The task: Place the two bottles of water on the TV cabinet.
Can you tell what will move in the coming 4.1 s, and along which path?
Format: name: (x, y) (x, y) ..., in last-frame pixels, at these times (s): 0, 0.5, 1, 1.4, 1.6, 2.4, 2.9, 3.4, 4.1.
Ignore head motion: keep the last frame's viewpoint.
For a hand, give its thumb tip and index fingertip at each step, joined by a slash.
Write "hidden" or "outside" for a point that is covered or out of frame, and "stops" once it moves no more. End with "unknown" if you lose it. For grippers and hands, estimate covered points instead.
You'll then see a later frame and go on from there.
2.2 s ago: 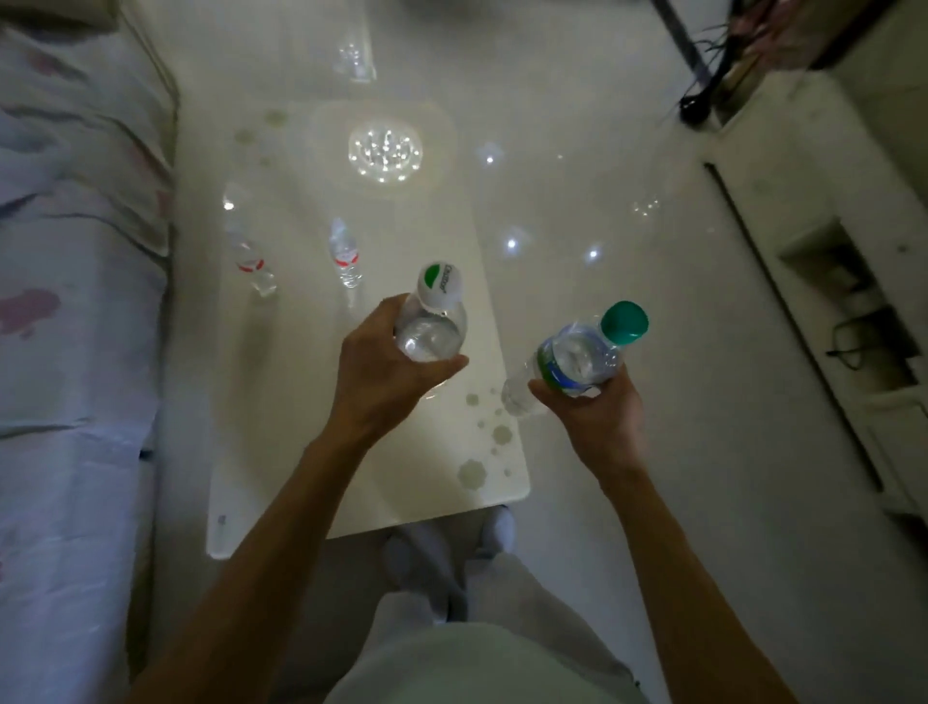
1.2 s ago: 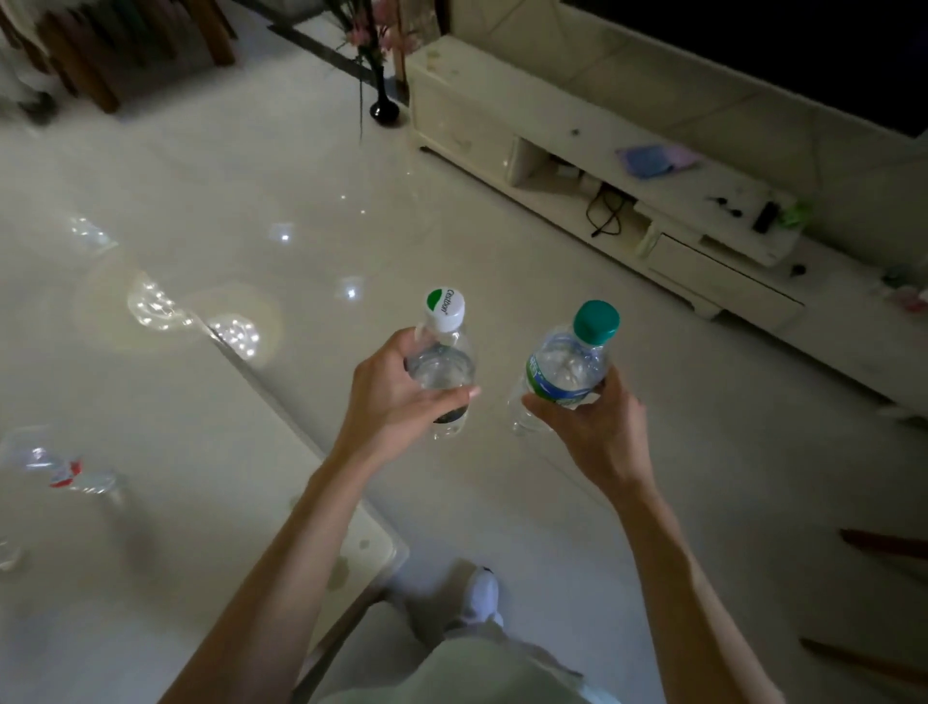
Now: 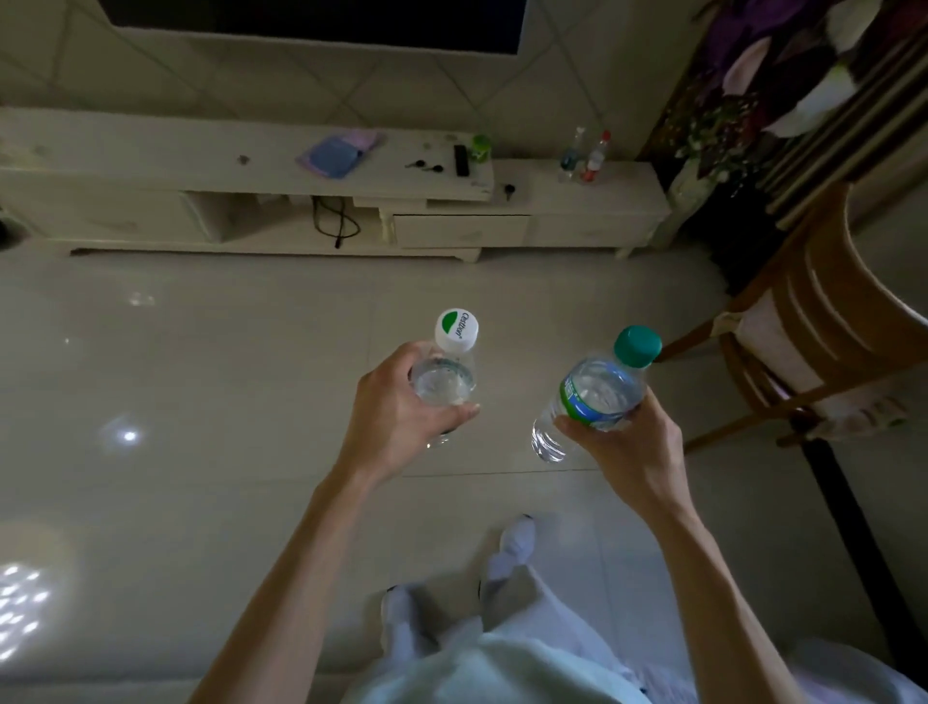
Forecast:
water bottle with white-and-green cap: (444, 376) (596, 252) (616, 197) (599, 116) (599, 92) (664, 35) (649, 33) (617, 35) (580, 143)
water bottle with teal cap and blue-green label: (594, 395) (707, 277) (704, 223) (672, 146) (669, 124) (724, 61) (702, 51) (660, 51) (610, 146)
left hand: (478, 410)/(449, 354) (634, 275)/(597, 237) (646, 214)/(616, 186) (621, 129)/(601, 104) (620, 103)/(601, 81) (686, 43)/(664, 27) (671, 39)/(650, 28) (637, 32)/(615, 27) (596, 138)/(577, 135)
right hand: (557, 422)/(593, 386) (676, 300)/(705, 270) (679, 239)/(703, 216) (645, 159)/(672, 140) (641, 134)/(668, 120) (705, 69)/(726, 59) (688, 61)/(704, 43) (650, 53)/(661, 41) (602, 142)/(609, 134)

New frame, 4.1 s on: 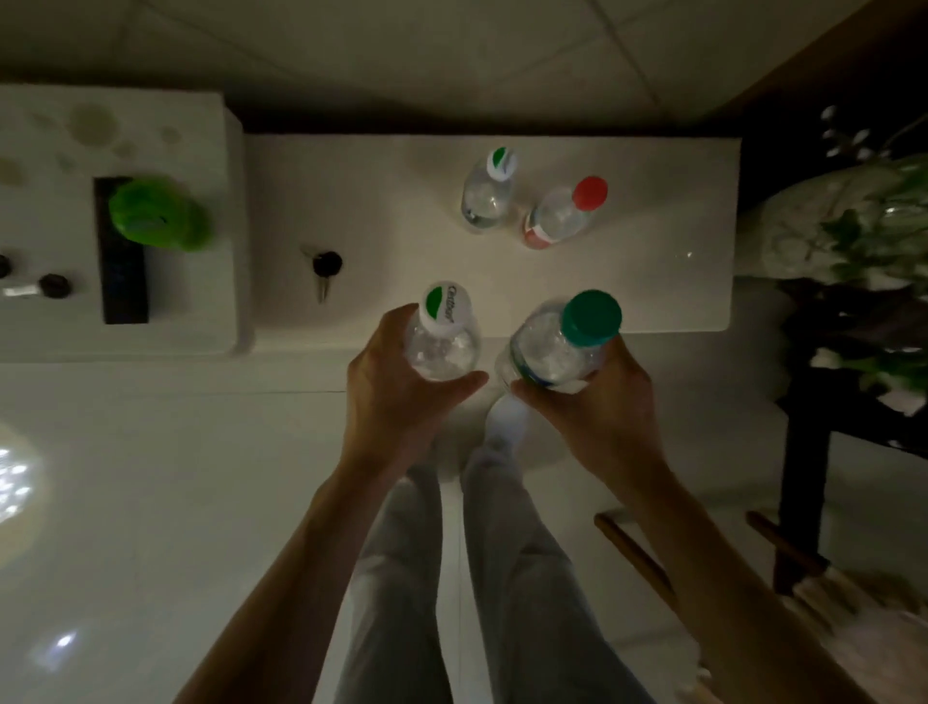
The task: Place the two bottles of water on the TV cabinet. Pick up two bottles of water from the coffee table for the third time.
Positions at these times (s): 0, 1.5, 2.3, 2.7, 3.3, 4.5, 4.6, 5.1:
water bottle with white-and-green cap: (442, 338) (486, 246) (496, 257) (496, 257) (496, 257) (496, 257) (496, 257) hidden
water bottle with teal cap and blue-green label: (555, 344) (537, 261) (546, 268) (546, 268) (546, 268) (546, 268) (546, 268) hidden
left hand: (489, 376)/(433, 311) (488, 285)/(463, 225) (506, 248)/(446, 186) unknown
right hand: (509, 387)/(555, 323) (511, 289)/(559, 253) (822, 196)/(765, 130) unknown

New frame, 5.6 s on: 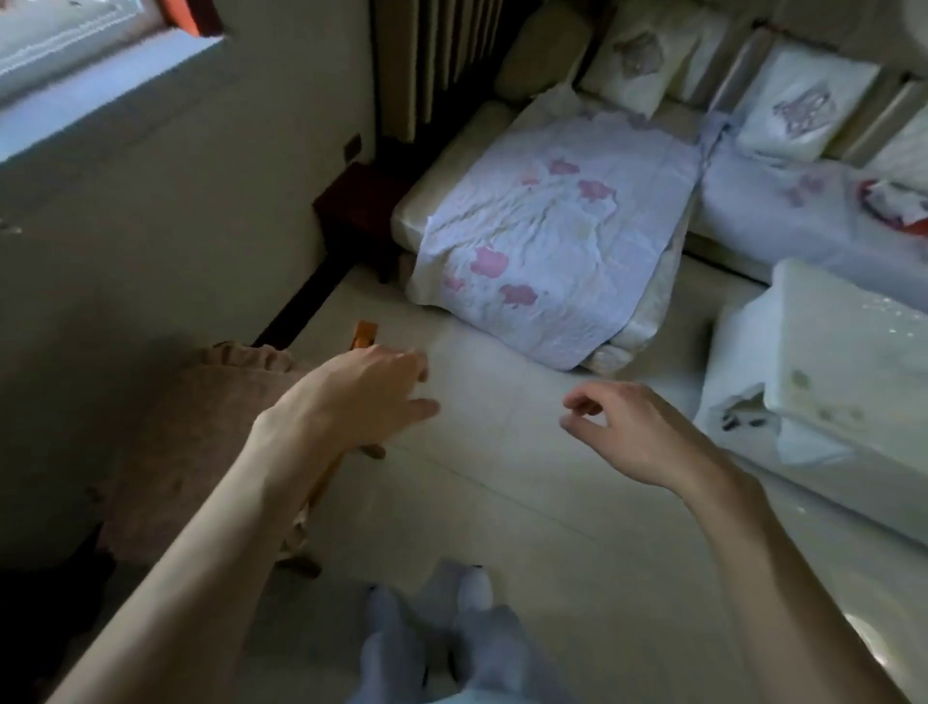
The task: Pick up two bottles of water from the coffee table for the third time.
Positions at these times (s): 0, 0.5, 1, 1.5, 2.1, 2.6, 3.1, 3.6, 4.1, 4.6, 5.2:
left hand: (441, 399)/(427, 371) (728, 395)/(704, 365) outside/(907, 372) (899, 284)/(872, 272) (914, 190)/(893, 186) outside outside (926, 68)/(908, 70) outside/(922, 59) outside outside
right hand: (561, 414)/(564, 404) (817, 445)/(813, 436) outside outside outside outside outside outside outside outside outside

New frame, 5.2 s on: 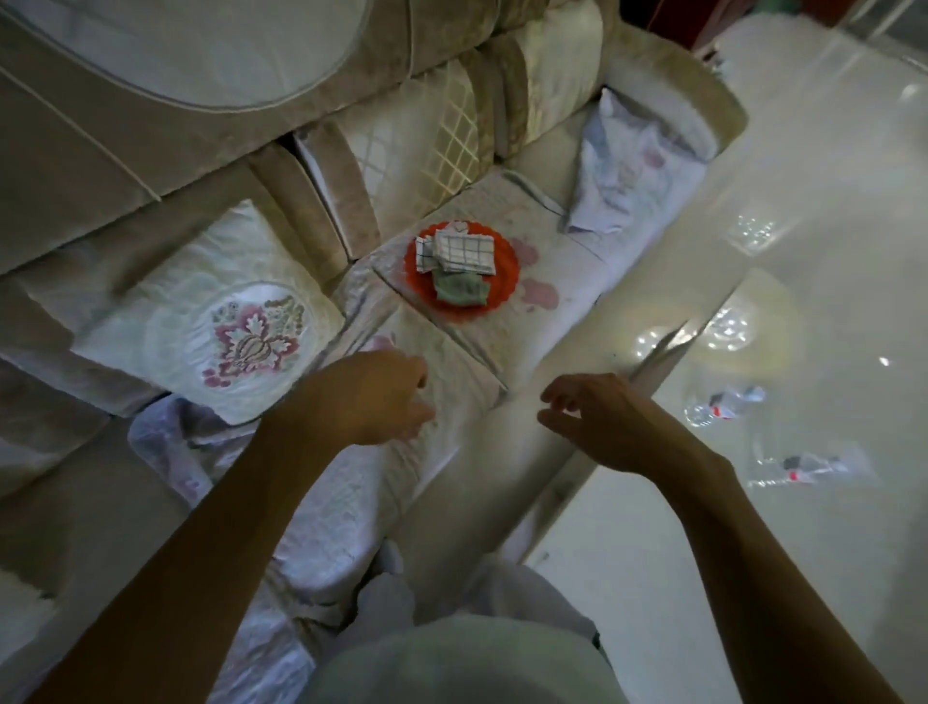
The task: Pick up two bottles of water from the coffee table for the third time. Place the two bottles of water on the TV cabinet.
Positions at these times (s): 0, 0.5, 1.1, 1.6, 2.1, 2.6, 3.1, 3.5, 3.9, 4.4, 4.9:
water bottle with white cap and red label: (722, 405) (722, 405) (722, 405) (722, 405) (722, 405) (722, 405) (746, 397) (762, 392) (812, 429) (882, 573) outside
water bottle with white cap and red label: (798, 469) (798, 469) (798, 469) (798, 469) (798, 469) (798, 469) (799, 470) (788, 467) (860, 502) (901, 672) outside
left hand: (440, 405)/(427, 384) (581, 349)/(572, 329) (785, 318)/(773, 306) (824, 335)/(812, 327) (753, 371)/(756, 362) (727, 415)/(758, 403) (749, 403)/(769, 390) (766, 395)/(790, 388) (808, 419)/(849, 431) (861, 569)/outside outside
right hand: (538, 411)/(540, 395) (662, 398)/(664, 402) (829, 384)/(824, 391) (856, 390)/(848, 401) (796, 415)/(790, 423) (780, 460)/(800, 484) (794, 447)/(814, 476) (794, 438)/(804, 476) (864, 461)/(882, 512) (901, 614)/outside outside

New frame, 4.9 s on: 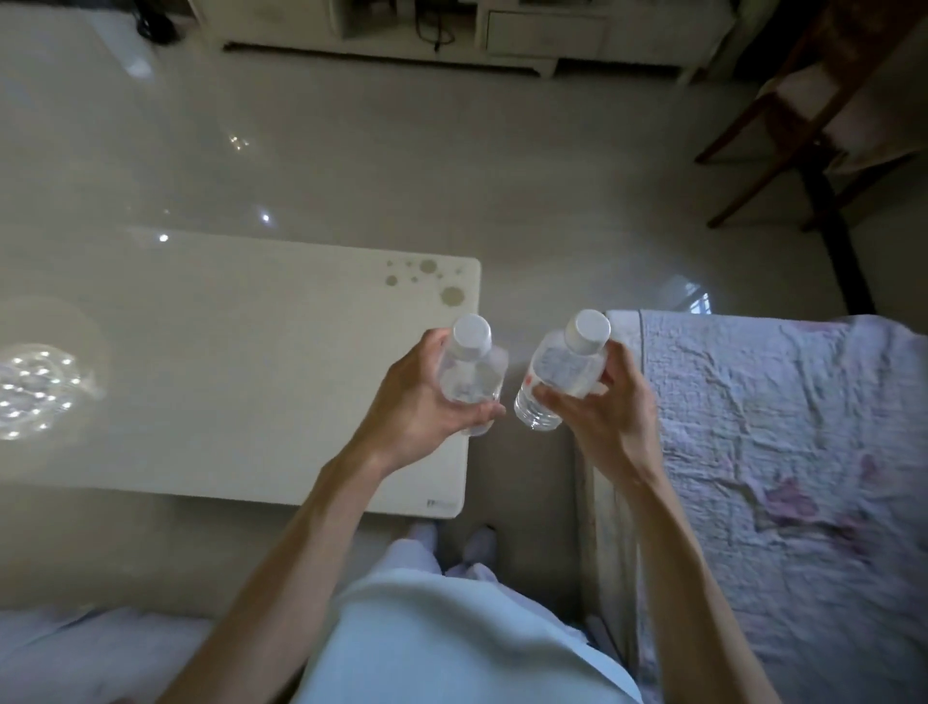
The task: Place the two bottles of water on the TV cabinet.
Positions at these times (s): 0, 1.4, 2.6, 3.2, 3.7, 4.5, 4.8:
water bottle with white cap and red label: (471, 372) (711, 247) (616, 21) outside outside outside outside
water bottle with white cap and red label: (561, 369) (823, 273) (708, 20) outside outside outside outside
left hand: (505, 410)/(470, 343) (769, 269)/(731, 217) (647, 23)/outside outside outside outside outside
right hand: (535, 391)/(583, 339) (801, 288)/(840, 240) (690, 28)/(720, 7) outside outside outside outside

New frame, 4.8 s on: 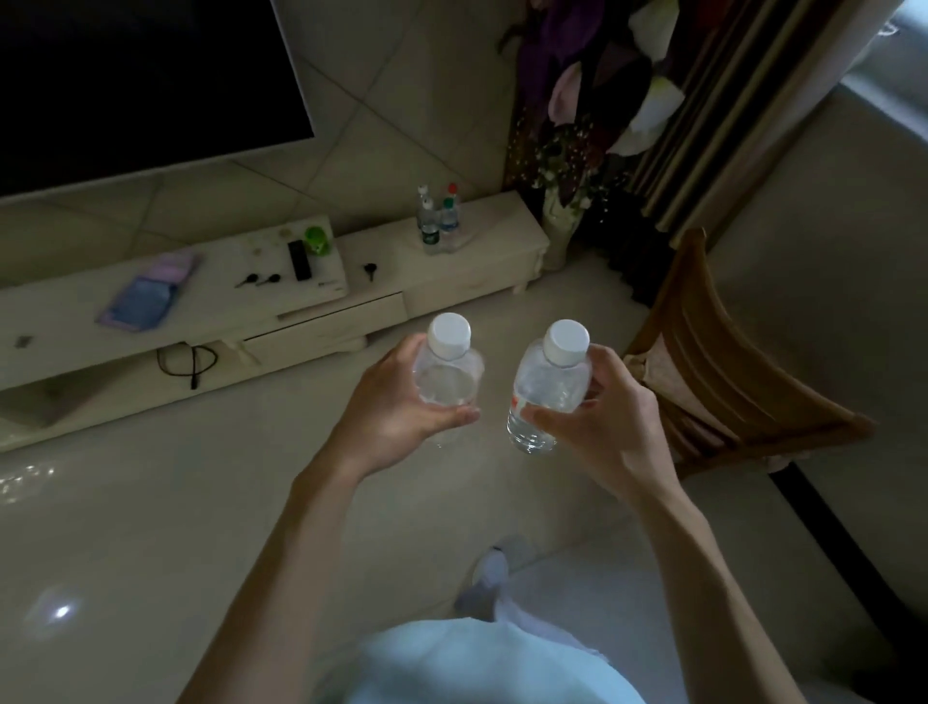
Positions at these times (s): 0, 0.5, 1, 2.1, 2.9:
water bottle with white cap and red label: (447, 373) (443, 262) (403, 156) (434, 143) (433, 238)
water bottle with white cap and red label: (548, 386) (524, 270) (466, 158) (475, 133) (458, 234)
left hand: (483, 413)/(452, 344) (477, 284)/(444, 242) (424, 170)/(399, 142) (452, 147)/(428, 138) (443, 242)/(425, 233)
right hand: (520, 412)/(565, 348) (505, 289)/(533, 239) (449, 170)/(473, 136) (467, 143)/(475, 126) (448, 240)/(459, 229)

